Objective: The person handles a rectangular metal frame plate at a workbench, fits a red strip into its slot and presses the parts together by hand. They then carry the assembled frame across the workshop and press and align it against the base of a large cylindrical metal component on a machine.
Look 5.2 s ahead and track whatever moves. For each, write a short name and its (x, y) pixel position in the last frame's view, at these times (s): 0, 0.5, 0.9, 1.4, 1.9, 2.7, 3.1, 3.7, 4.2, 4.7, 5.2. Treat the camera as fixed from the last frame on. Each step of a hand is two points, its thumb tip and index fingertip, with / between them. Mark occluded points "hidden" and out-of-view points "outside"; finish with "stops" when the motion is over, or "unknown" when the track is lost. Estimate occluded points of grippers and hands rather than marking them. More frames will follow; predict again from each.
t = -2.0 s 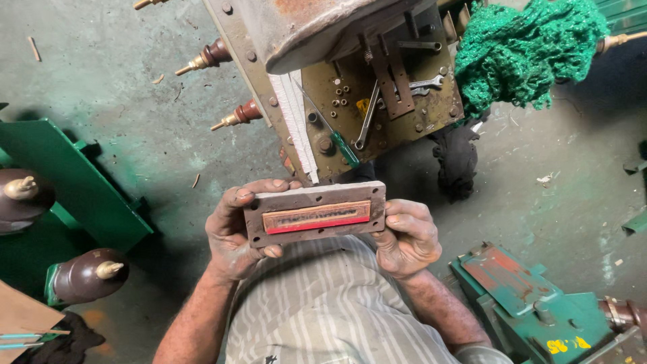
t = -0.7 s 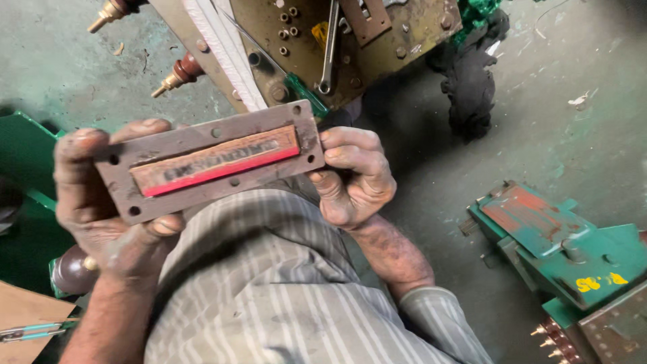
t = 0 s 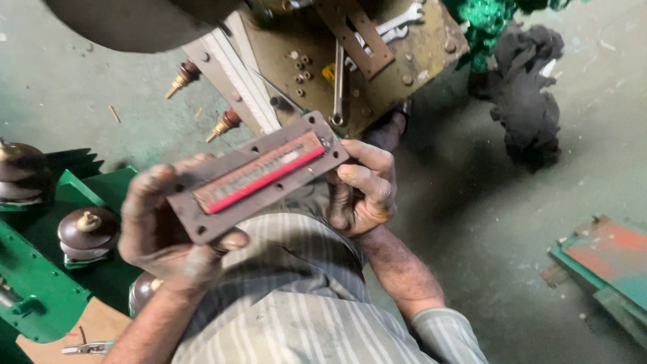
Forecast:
rectangular metal frame plate with red strip: (257, 178) (278, 204) (288, 169) (297, 99) (336, 113) (371, 130) (386, 142) (403, 143) (400, 155) (398, 168) (404, 174)
left hand: (244, 245)/(163, 169) (241, 266)/(220, 254) (255, 236)/(236, 222) (281, 179)/(258, 138) (239, 121)/(264, 111) (276, 114)/(306, 106) (284, 120)/(309, 110) (299, 128)/(320, 117) (303, 137)/(324, 125) (304, 146)/(327, 133) (317, 155)/(329, 136)
right hand: (332, 177)/(351, 172) (299, 165)/(326, 149) (272, 170)/(318, 121) (282, 117)/(299, 66) (281, 115)/(284, 74) (310, 136)/(307, 105) (326, 142)/(337, 107) (331, 149)/(377, 94) (312, 156)/(331, 93) (303, 157)/(304, 98) (313, 173)/(319, 119)

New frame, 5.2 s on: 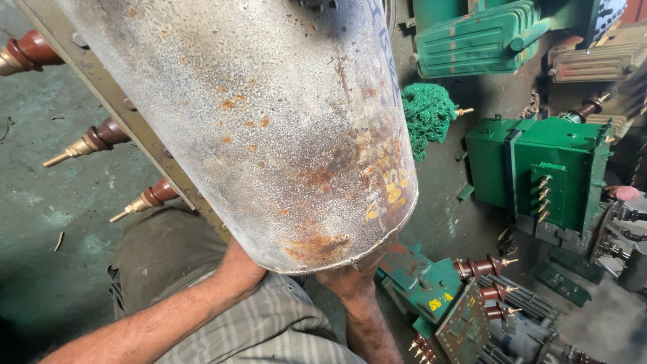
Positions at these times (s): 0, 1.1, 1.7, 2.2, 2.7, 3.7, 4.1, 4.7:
left hand: (287, 232)/(285, 210) (290, 241)/(287, 221) (288, 246)/(287, 229) (288, 246)/(287, 230) (292, 234)/(285, 208) (300, 235)/(310, 234) (298, 237)/(311, 239) (278, 272)/(275, 248)
right hand: (298, 254)/(339, 232) (307, 262)/(343, 241) (312, 260)/(346, 237) (313, 258)/(346, 235) (333, 250)/(364, 224) (335, 247)/(357, 223) (361, 246)/(382, 226) (308, 290)/(327, 261)

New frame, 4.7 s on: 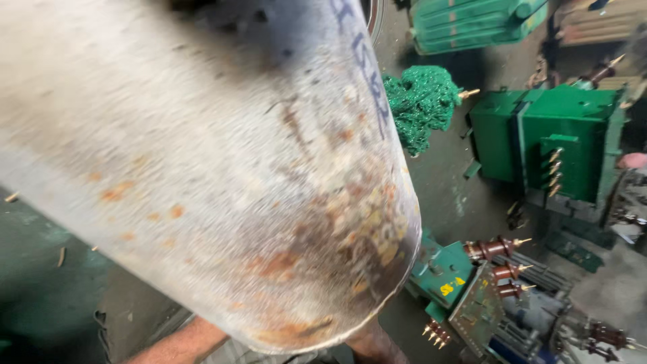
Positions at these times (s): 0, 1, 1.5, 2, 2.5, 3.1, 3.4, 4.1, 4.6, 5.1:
rectangular metal frame plate with red strip: hidden hidden (330, 339) (349, 359) outside (344, 334) (352, 338) (342, 299) (356, 319) (348, 329)
left hand: (277, 281)/(272, 254) (240, 317)/(216, 295) (251, 312)/(231, 282) outside/(276, 352) outside outside outside (260, 268)/(268, 250) (287, 308)/(285, 282) (305, 332)/(297, 297)
right hand: (310, 296)/(328, 266) (307, 351)/(314, 307) (292, 318)/(305, 278) (366, 342)/(325, 315) (360, 354)/(284, 353) (314, 329)/(334, 298) (320, 334)/(363, 310) (320, 341)/(369, 299) (330, 347)/(332, 301) (333, 351)/(373, 305)

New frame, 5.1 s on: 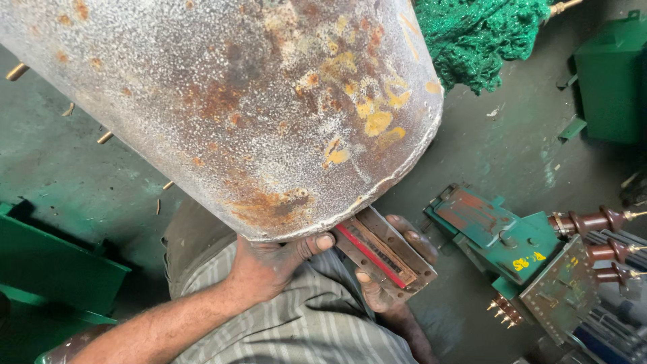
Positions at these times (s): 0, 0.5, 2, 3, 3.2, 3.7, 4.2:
rectangular metal frame plate with red strip: (376, 251) (372, 250) (388, 229) (408, 227) (412, 225) (403, 241) (408, 240)
left hand: (329, 245)/(325, 216) (330, 244)/(316, 211) (296, 220)/(300, 203) (314, 198)/(325, 184) (320, 193)/(332, 180) (315, 197)/(327, 184) (322, 196)/(335, 184)
right hand: (361, 273)/(407, 233) (360, 274)/(387, 244) (351, 246)/(364, 216) (344, 222)/(383, 190) (348, 212)/(391, 177) (337, 218)/(367, 188) (348, 218)/(379, 191)

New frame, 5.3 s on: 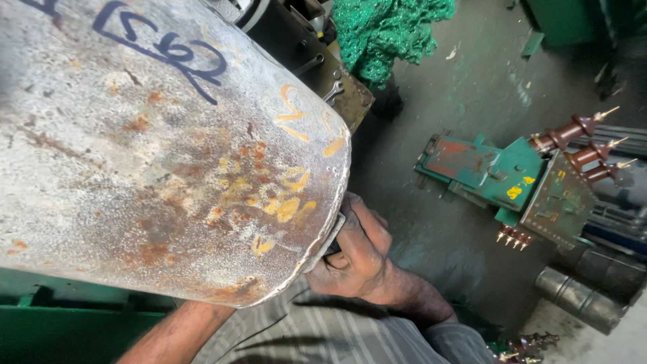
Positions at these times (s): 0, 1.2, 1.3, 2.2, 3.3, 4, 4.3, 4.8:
rectangular metal frame plate with red strip: (328, 239) (299, 200) (296, 197) (254, 210) (297, 219) (303, 225) (298, 223) (305, 222)
left hand: (274, 220)/(284, 206) (242, 293)/(310, 238) (247, 278)/(314, 226) (254, 244)/(303, 206) (276, 259)/(320, 228) (284, 257)/(326, 223) (278, 256)/(319, 221) (286, 247)/(328, 208)
right hand: (312, 231)/(317, 208) (291, 233)/(343, 177) (282, 236)/(330, 173) (228, 209)/(312, 154) (249, 175)/(270, 154) (259, 180)/(306, 164) (249, 179)/(310, 168) (254, 174)/(313, 158)

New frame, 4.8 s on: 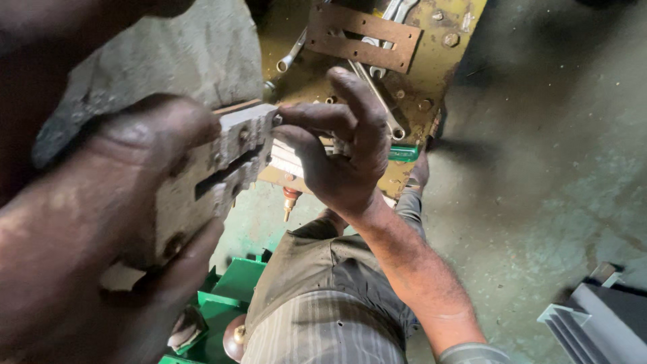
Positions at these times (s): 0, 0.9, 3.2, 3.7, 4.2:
rectangular metal frame plate with red strip: (220, 174) (224, 175) hidden hidden (250, 168)
small metal hex nut: (277, 119) (277, 114) (255, 100) stops
right hand: (289, 126)/(346, 75) (281, 111)/(301, 73) (291, 136)/(300, 119) (354, 142)/(363, 125) (333, 134)/(348, 96)

